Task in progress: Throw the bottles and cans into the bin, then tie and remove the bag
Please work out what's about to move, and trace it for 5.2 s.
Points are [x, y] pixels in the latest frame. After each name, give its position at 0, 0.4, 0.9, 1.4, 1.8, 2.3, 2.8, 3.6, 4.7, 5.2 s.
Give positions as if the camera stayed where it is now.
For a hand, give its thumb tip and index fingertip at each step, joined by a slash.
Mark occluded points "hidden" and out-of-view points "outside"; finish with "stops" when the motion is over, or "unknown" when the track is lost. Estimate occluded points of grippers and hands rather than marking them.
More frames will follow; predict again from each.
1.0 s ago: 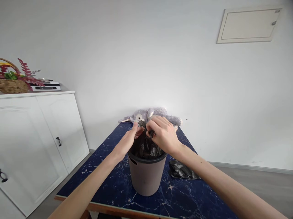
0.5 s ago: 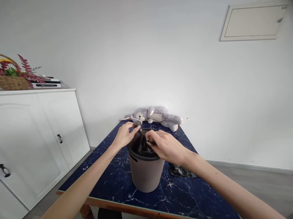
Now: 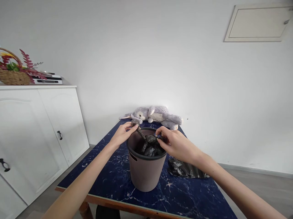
filled black trash bag: [149, 147] [144, 145] [146, 146] [173, 102] [191, 126] [180, 139] [180, 145] stops
empty black bin liner: [185, 170] [185, 170] [185, 170] [185, 170] [185, 170] [185, 170] [185, 170] [182, 178] [195, 187] [203, 204]
left hand: [138, 125]/[139, 127] [124, 152]/[126, 155] [119, 173]/[120, 175] [119, 174]/[120, 175] [119, 174]/[120, 175] [118, 174]/[119, 175] [119, 174]/[120, 174] [120, 173]/[121, 171] [123, 170]/[123, 170] [130, 189]/[132, 192]
right hand: [159, 141]/[155, 137] [152, 148]/[144, 146] [152, 129]/[145, 131] [197, 81]/[192, 78] [199, 107]/[196, 105] [189, 128]/[188, 127] [185, 141]/[186, 138] [189, 189]/[190, 179] outside/[191, 218] outside/[173, 207]

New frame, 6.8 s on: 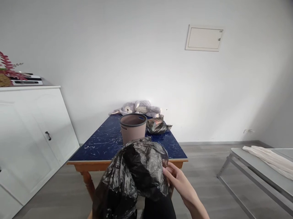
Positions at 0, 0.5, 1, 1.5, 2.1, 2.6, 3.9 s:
empty black bin liner: [134, 175] [136, 184] [140, 184] [142, 212] outside [162, 208] outside
right hand: [163, 167]/[163, 167] [175, 173]/[172, 174] [175, 182]/[173, 182] [166, 194]/[165, 201] [146, 196]/[155, 196] [169, 145]/[167, 146] [177, 178]/[182, 171]

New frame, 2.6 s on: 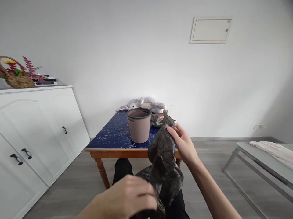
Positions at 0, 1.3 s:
empty black bin liner: [162, 167] [141, 180]
left hand: [150, 218]/[152, 211] [141, 140]/[136, 146]
right hand: [169, 127]/[167, 130] [174, 150]/[179, 147]

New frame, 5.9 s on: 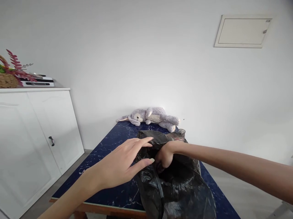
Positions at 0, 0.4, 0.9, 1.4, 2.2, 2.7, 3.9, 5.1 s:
mauve plastic waste bin: hidden hidden [171, 201] [171, 201] [171, 201] [171, 201] [198, 182] [200, 177]
empty black bin liner: [175, 179] [170, 171] [164, 168] [166, 170] [167, 170] [167, 174] [197, 162] [204, 156]
left hand: [149, 163]/[153, 142] [139, 155]/[147, 165] [137, 149]/[144, 139] [134, 176]/[141, 162] [132, 188]/[141, 195] [135, 205]/[139, 194] [116, 184]/[114, 174] [127, 202]/[118, 183]
right hand: [157, 173]/[156, 171] [165, 139]/[162, 134] [171, 134]/[164, 148] [201, 164]/[186, 156] [219, 196]/[210, 201] outside [211, 168]/[211, 163] outside/[174, 197]

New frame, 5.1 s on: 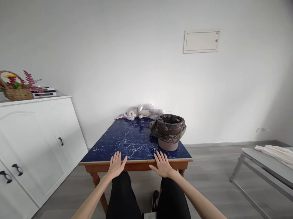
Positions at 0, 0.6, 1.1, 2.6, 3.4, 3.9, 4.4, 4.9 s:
left hand: [126, 159]/[121, 153] [126, 158]/[122, 153] [126, 158]/[122, 153] [130, 159]/[129, 153] [130, 159]/[129, 153] unknown
right hand: [150, 165]/[155, 154] [150, 166]/[155, 154] [150, 166]/[155, 154] [149, 167]/[155, 154] [149, 167]/[154, 153] [163, 128]/[161, 122] [165, 138]/[161, 132] [146, 161]/[145, 152]

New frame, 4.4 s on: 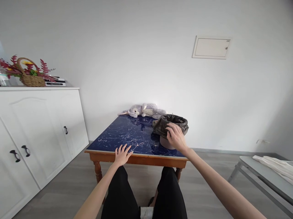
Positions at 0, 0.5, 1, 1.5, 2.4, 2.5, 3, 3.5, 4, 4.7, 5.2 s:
filled black trash bag: [155, 123] [155, 123] [155, 123] [155, 123] [156, 123] [154, 123] [137, 123] [134, 122] [137, 124] [140, 125] [140, 125]
left hand: [132, 152]/[131, 147] [132, 152]/[130, 146] [133, 146]/[130, 141] [140, 138]/[134, 135] [153, 126]/[152, 126] [149, 126]/[148, 126] [129, 122]/[128, 120] [139, 127]/[142, 126] [142, 134]/[144, 134] [141, 134]/[144, 131] [129, 126]/[128, 126]
right hand: [167, 134]/[164, 128] [147, 154]/[147, 147] [145, 146]/[145, 142] [146, 142]/[146, 139] [147, 141]/[146, 138] [147, 141]/[146, 138] [147, 142]/[146, 139] [146, 143]/[146, 139] [148, 142]/[146, 137] [147, 140]/[147, 139] [151, 137]/[152, 141]

